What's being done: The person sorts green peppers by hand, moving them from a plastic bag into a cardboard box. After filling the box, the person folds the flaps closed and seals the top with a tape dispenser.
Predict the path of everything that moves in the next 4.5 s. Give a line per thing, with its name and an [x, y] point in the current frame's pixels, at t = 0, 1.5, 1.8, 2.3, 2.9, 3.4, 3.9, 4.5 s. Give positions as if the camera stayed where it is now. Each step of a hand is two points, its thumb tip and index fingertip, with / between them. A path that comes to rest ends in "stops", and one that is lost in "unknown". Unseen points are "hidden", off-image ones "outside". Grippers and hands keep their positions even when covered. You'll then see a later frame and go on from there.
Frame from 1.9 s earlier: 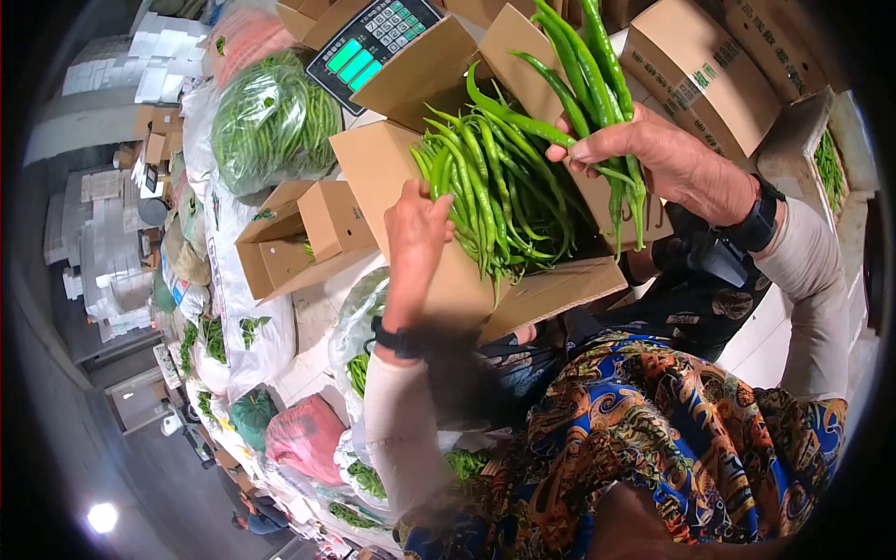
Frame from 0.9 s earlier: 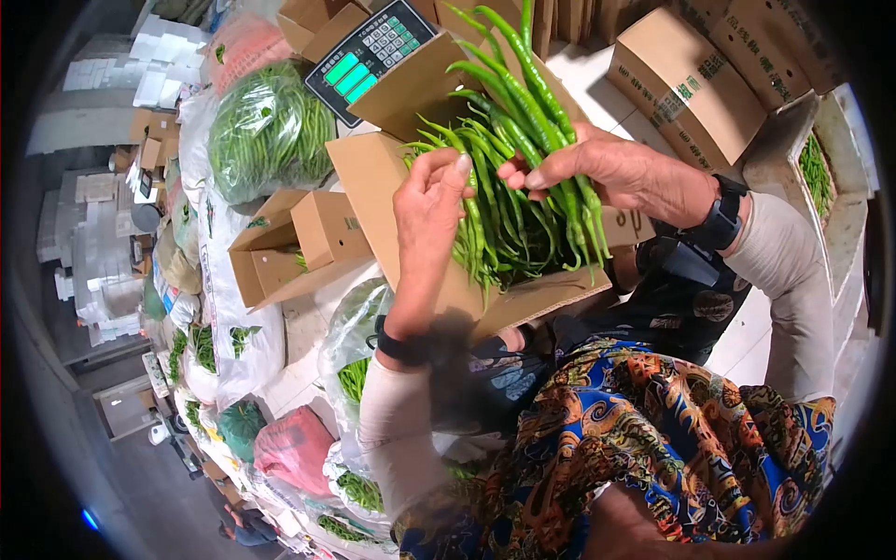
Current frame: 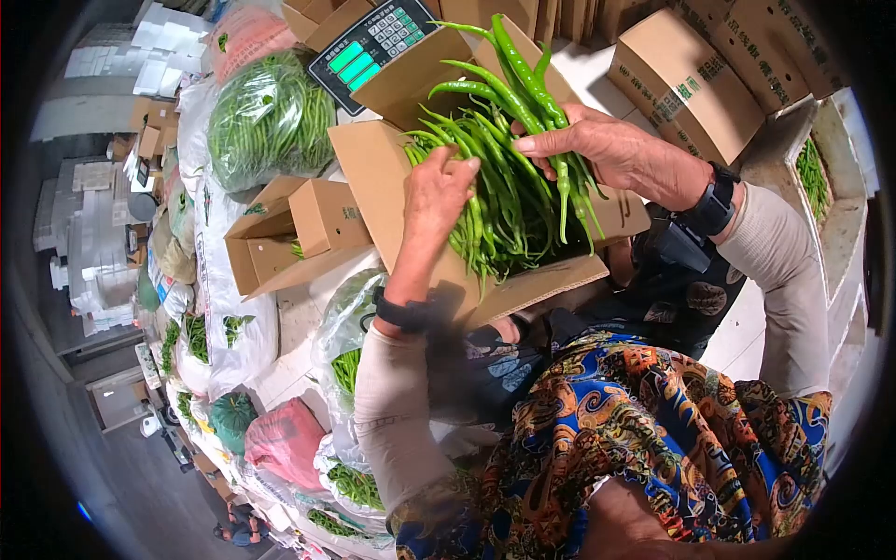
bunch of green peppers: [539, 115] [537, 110] [541, 103] [612, 70] [617, 81] [564, 123] [525, 130] [502, 161]
pair of green peppers: hidden [456, 156] [456, 154] [492, 165] [517, 164] hidden hidden hidden
curved green pepper: hidden hidden hidden hidden hidden [541, 119] [497, 131] [475, 182]
left hand: [472, 159]/[465, 159] [455, 151]/[451, 128] [465, 157]/[460, 135] [501, 160]/[498, 159] [518, 161]/[508, 155] [520, 162]/[516, 151] [489, 182]/[488, 182] [458, 175]/[472, 171]
right hand: [519, 145]/[516, 143] [517, 129]/[491, 99] [523, 122]/[498, 93] [572, 58]/[570, 52] [590, 54]/[583, 66] [559, 140]/[528, 110] [523, 146]/[504, 140] [491, 177]/[479, 173]

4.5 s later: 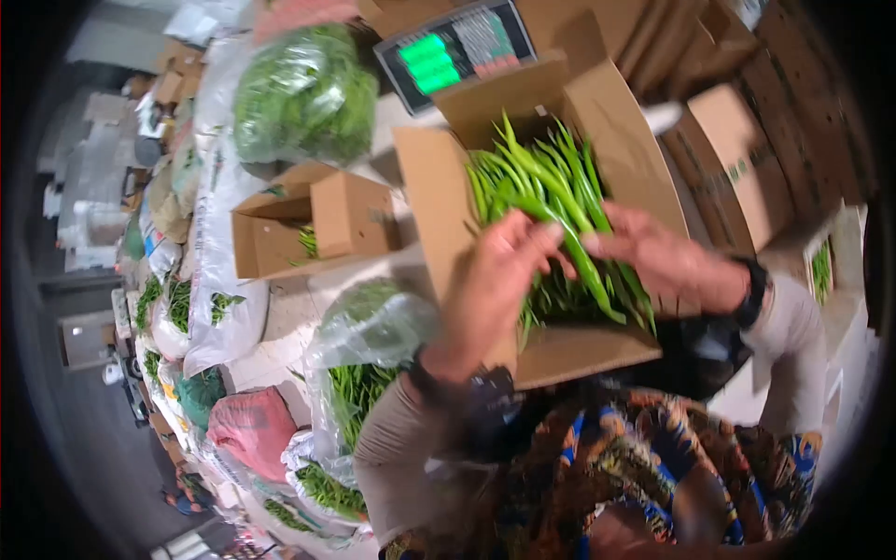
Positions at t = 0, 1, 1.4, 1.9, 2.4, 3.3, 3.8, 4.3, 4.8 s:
open cardboard box of peppers: [539, 224] [539, 224] [539, 224] [539, 224] [539, 224] [539, 224] [552, 231] [558, 234] [565, 233]
curved green pepper: [567, 241] [520, 223] [515, 211] [506, 203] [453, 169] [507, 198] hidden hidden hidden
left hand: [555, 231]/[565, 227] [520, 221]/[510, 213] [520, 230]/[504, 213] [509, 215]/[496, 199] [458, 180]/[457, 175] [416, 210]/[377, 192] [467, 249]/[470, 242] [476, 252]/[484, 249] [480, 231]/[463, 216]
right hand: [585, 240]/[567, 229] [595, 211]/[580, 212] [596, 217]/[592, 201] [598, 252]/[606, 238] [602, 241]/[611, 234] [660, 145]/[671, 116] [644, 202]/[652, 212] [652, 201]/[667, 204] [575, 247]/[562, 187]

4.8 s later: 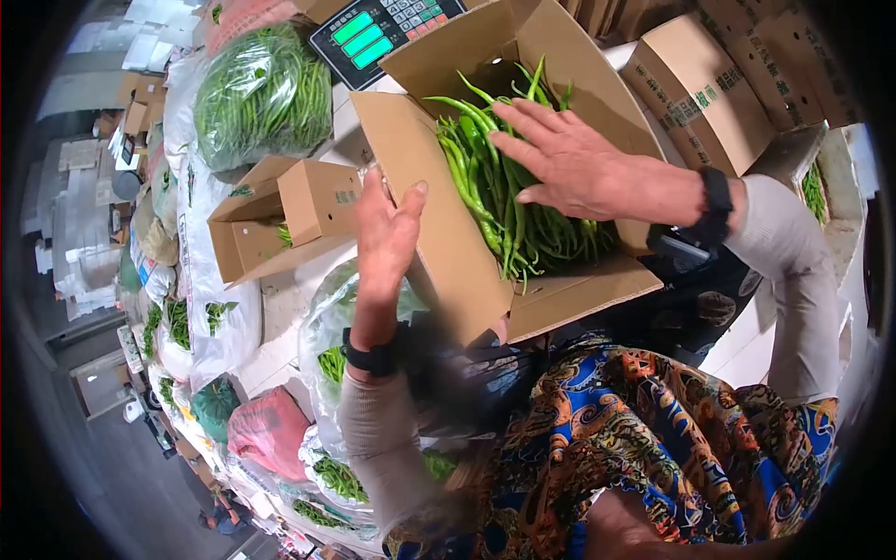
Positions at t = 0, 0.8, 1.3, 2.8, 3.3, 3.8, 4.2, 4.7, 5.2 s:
clear plastic bag of peppers: [336, 343] [336, 343] [336, 343] [336, 343] [336, 343] [373, 384] [372, 370] [380, 366] [380, 366]
left hand: [420, 186]/[404, 176] [421, 196]/[394, 176] [409, 192]/[377, 157] [409, 213]/[394, 171] [367, 380]/[367, 376] [396, 416]/[401, 421] [332, 397]/[336, 400] [364, 404]/[354, 404] [379, 411]/[368, 413]
right hand: [525, 187]/[499, 127] [481, 182]/[459, 131] [540, 194]/[553, 131] [586, 112]/[568, 106] [575, 126]/[563, 111] [576, 110]/[569, 101] [586, 89]/[581, 74] [579, 108]/[574, 91] [575, 129]/[569, 108]

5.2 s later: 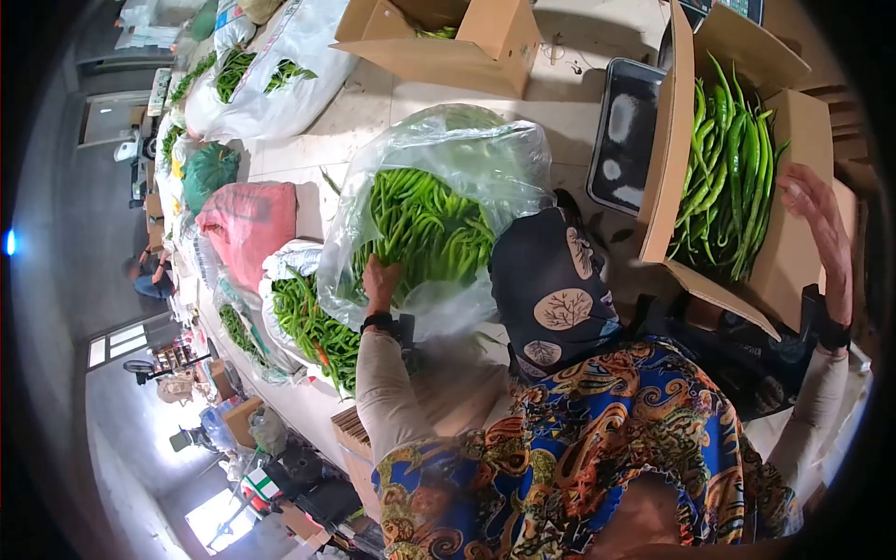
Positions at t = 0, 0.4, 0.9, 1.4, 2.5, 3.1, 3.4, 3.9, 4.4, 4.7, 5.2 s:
bunch of green peppers: hidden hidden [424, 241] [360, 258] [802, 175] [797, 180] [797, 185] [772, 186] [781, 205] [788, 197] [804, 171]
long green pepper: hidden hidden hidden hidden [776, 223] [690, 117] [680, 140] hidden hidden hidden hidden
light green pepper: hidden hidden hidden hidden hidden hidden hidden [762, 178] [696, 141] [705, 141] hidden
left hand: [393, 266]/[379, 261] [410, 271]/[401, 266] [429, 262]/[416, 263] [374, 295]/[379, 287] [802, 196]/[795, 197] [725, 124]/[692, 96] [711, 137]/[684, 109] [770, 173]/[757, 163] [709, 120]/[695, 106] [719, 131]/[698, 112] [789, 190]/[772, 166]
right hand: [797, 187]/[789, 169] [788, 193]/[779, 175] [781, 203]/[772, 182] [770, 202]/[760, 181] [811, 177]/[792, 149] [804, 163]/[787, 141] [801, 182]/[785, 158] [770, 195]/[755, 166] [782, 188]/[774, 176] [788, 195]/[780, 181] [807, 192]/[797, 165]

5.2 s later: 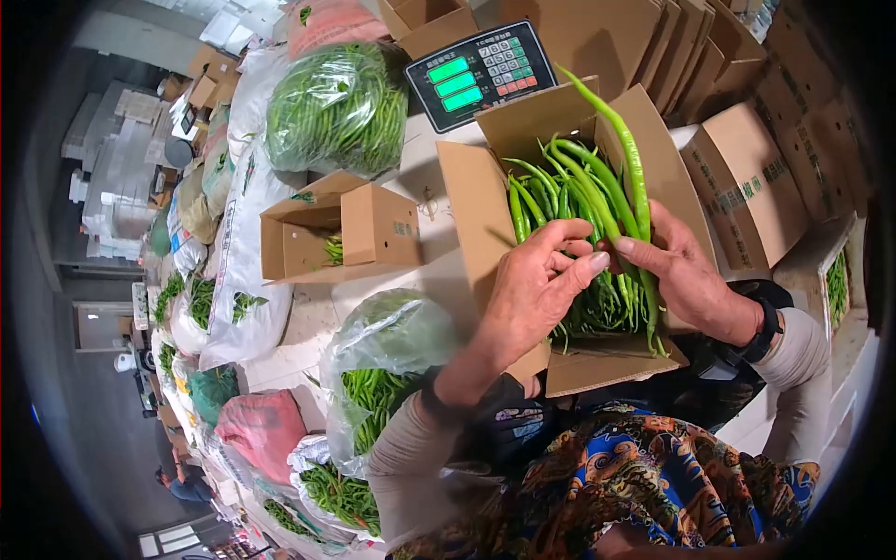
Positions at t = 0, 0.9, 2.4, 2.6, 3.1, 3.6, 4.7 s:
bunch of green peppers: [616, 217] [610, 217] [612, 232] [613, 234] [620, 215] [615, 217] [349, 268]
long green pepper: hidden hidden [594, 229] [590, 237] [562, 231] [554, 257] [547, 260]
left hand: [601, 257]/[588, 236] [603, 250]/[601, 237] [607, 261]/[605, 251] [601, 252]/[601, 255] [556, 219]/[568, 224] [579, 237]/[563, 256] [303, 221]/[316, 215]
right hand: [624, 240]/[610, 215] [613, 262]/[594, 227] [619, 256]/[598, 246] [617, 264]/[596, 253] [624, 250]/[606, 242] [621, 258]/[607, 259] [616, 266]/[613, 266]

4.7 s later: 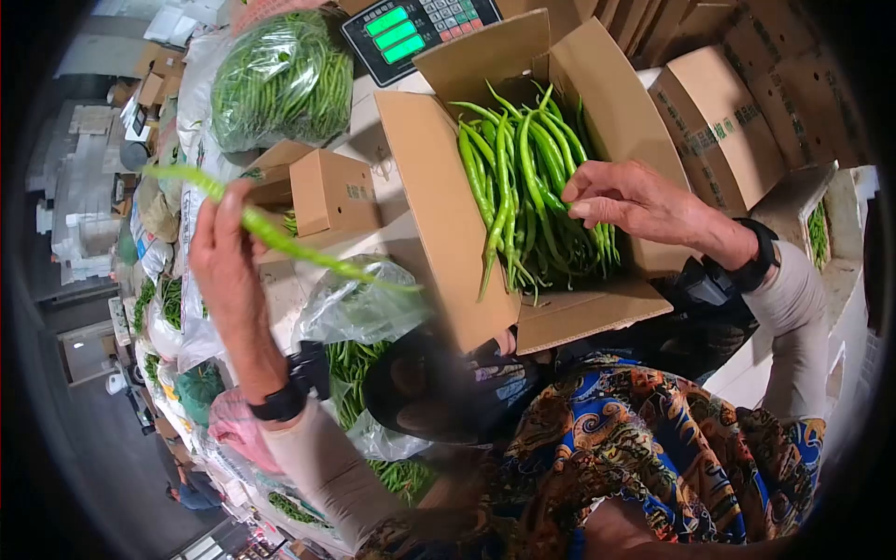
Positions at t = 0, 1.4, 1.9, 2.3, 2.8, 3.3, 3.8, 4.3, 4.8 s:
bunch of green peppers: [273, 235] [358, 312] stops
left hand: [228, 194]/[245, 185] [495, 236]/[495, 217] [500, 234]/[485, 201] [512, 225]/[490, 184] [522, 213]/[496, 171] [531, 213]/[511, 164] [532, 213]/[511, 163] [530, 212]/[512, 164] [541, 204]/[531, 162]
right hand: [581, 204]/[579, 205] [506, 109]/[523, 111] [507, 117]/[512, 104] [537, 158]/[556, 143] [553, 130]/[564, 134] [568, 144]/[568, 127] [577, 146]/[565, 125] [569, 169]/[553, 161] [572, 169]/[552, 154]

